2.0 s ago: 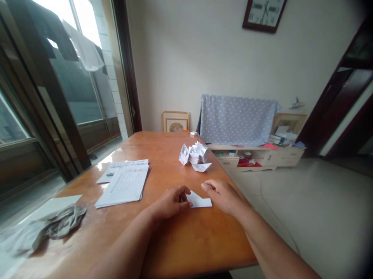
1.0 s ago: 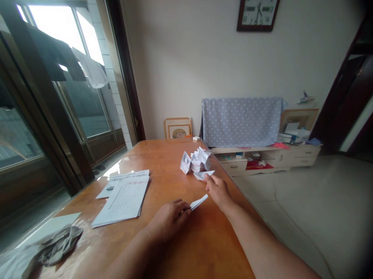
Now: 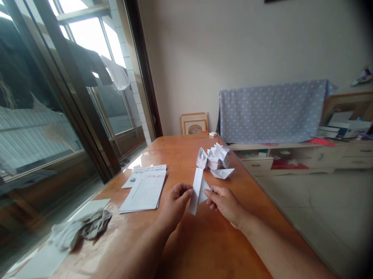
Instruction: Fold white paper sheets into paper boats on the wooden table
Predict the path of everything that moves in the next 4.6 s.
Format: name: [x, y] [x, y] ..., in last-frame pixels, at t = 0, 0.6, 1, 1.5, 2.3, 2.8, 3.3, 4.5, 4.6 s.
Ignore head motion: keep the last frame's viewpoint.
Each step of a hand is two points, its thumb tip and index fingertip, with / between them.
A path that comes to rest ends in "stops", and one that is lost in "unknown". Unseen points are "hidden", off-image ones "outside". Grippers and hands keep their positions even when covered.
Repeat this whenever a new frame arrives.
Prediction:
left hand: [193, 191]/[192, 192] [194, 191]/[194, 190] [193, 191]/[195, 189] [193, 191]/[194, 191] [191, 191]/[193, 192] [193, 192]/[193, 197] [195, 192]/[191, 195] [199, 194]/[204, 193] [199, 194]/[204, 194]
right hand: [205, 190]/[207, 199] [205, 189]/[208, 199] [206, 189]/[209, 199] [207, 189]/[206, 198] [207, 188]/[206, 197] [207, 191]/[204, 196] [207, 194]/[203, 198] [208, 197]/[199, 189] [209, 196]/[199, 188]

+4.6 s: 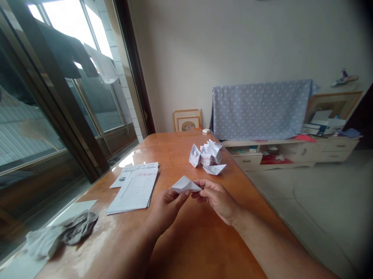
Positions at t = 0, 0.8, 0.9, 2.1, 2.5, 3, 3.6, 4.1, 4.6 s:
folded white paper sheet: [186, 185] [186, 184] [186, 187] [190, 203] [194, 202] [188, 184] [195, 182] [187, 190] [192, 204]
left hand: [191, 192]/[196, 191] [185, 187]/[185, 190] [185, 188]/[185, 192] [187, 197]/[191, 198] [186, 193]/[191, 203] [184, 185]/[183, 190] [188, 191]/[188, 192] [185, 189]/[185, 191] [192, 198]/[188, 197]
right hand: [201, 193]/[191, 185] [197, 190]/[192, 186] [197, 190]/[196, 184] [196, 199]/[194, 202] [198, 195]/[196, 193] [201, 185]/[202, 185] [204, 181]/[199, 180] [196, 195]/[190, 192] [200, 194]/[197, 195]

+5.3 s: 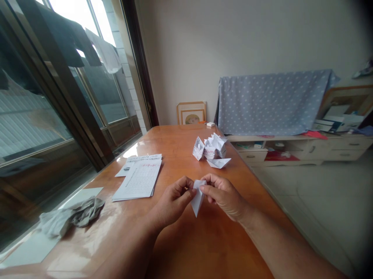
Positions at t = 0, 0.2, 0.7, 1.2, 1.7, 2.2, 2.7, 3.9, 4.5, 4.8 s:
folded white paper sheet: [198, 195] [198, 196] [199, 197] [196, 196] [196, 196] [194, 193] [190, 191] [189, 185] stops
left hand: [198, 190]/[195, 194] [199, 190]/[196, 195] [199, 191]/[197, 196] [196, 187]/[194, 190] [197, 189]/[197, 193] [195, 187]/[195, 188] [188, 178]/[193, 185] [187, 176]/[190, 178] stops
right hand: [202, 187]/[202, 188] [202, 187]/[203, 189] [203, 188]/[205, 191] [204, 187]/[205, 187] [202, 189]/[204, 190] [200, 189]/[201, 190] [197, 198]/[196, 200] [200, 191]/[201, 195] [198, 189]/[199, 188] [199, 187]/[200, 192]

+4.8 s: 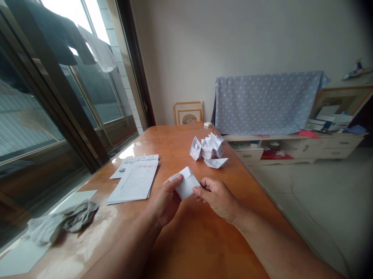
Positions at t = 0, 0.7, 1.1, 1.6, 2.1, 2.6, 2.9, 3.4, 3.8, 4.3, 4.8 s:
folded white paper sheet: [186, 183] [190, 187] [193, 192] [198, 198] [201, 200] [200, 199] [198, 199] stops
left hand: [183, 175]/[188, 178] [188, 180]/[193, 185] [186, 180]/[189, 188] [192, 192]/[198, 186] [198, 203]/[205, 196] [196, 204]/[206, 196] [189, 198]/[197, 192] [186, 198]/[196, 187] [186, 193]/[193, 187] [186, 196]/[194, 193] [179, 205]/[189, 207]
right hand: [196, 188]/[197, 193] [198, 183]/[199, 183] [201, 181]/[201, 185] [204, 188]/[204, 190] [210, 188]/[208, 188] [204, 208]/[200, 191] stops

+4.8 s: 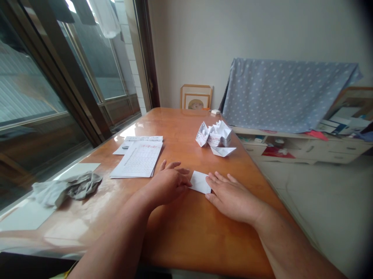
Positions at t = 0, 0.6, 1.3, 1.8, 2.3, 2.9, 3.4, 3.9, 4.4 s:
folded white paper sheet: [200, 182] [203, 184] [203, 184] [205, 183] [205, 184] [204, 184] [201, 183] [201, 167] [202, 168]
left hand: [183, 186]/[192, 189] [196, 185]/[207, 183] [197, 186]/[207, 186] [198, 187]/[206, 185] [198, 188]/[208, 184] [197, 188]/[209, 186] [196, 188]/[190, 180] [196, 170]/[195, 175] [193, 163]/[193, 171]
right hand: [207, 194]/[206, 177] [208, 194]/[205, 177] [211, 207]/[205, 187] [209, 215]/[200, 193] [213, 213]/[208, 197] [211, 180]/[208, 181] [208, 173]/[211, 180] [213, 162]/[215, 164] [206, 171]/[202, 171]

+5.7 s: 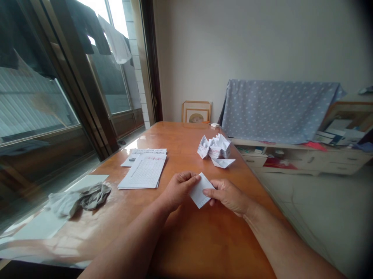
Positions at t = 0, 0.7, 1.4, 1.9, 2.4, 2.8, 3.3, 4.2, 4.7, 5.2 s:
folded white paper sheet: [200, 191] [199, 193] [201, 192] [201, 195] [198, 192] [198, 184] [198, 183] [194, 180] stops
left hand: [201, 177]/[200, 184] [200, 174]/[197, 182] [198, 175]/[196, 179] [202, 178]/[199, 183] [200, 175]/[196, 182] [195, 171]/[192, 176] [196, 171]/[191, 176] [190, 170]/[186, 174] stops

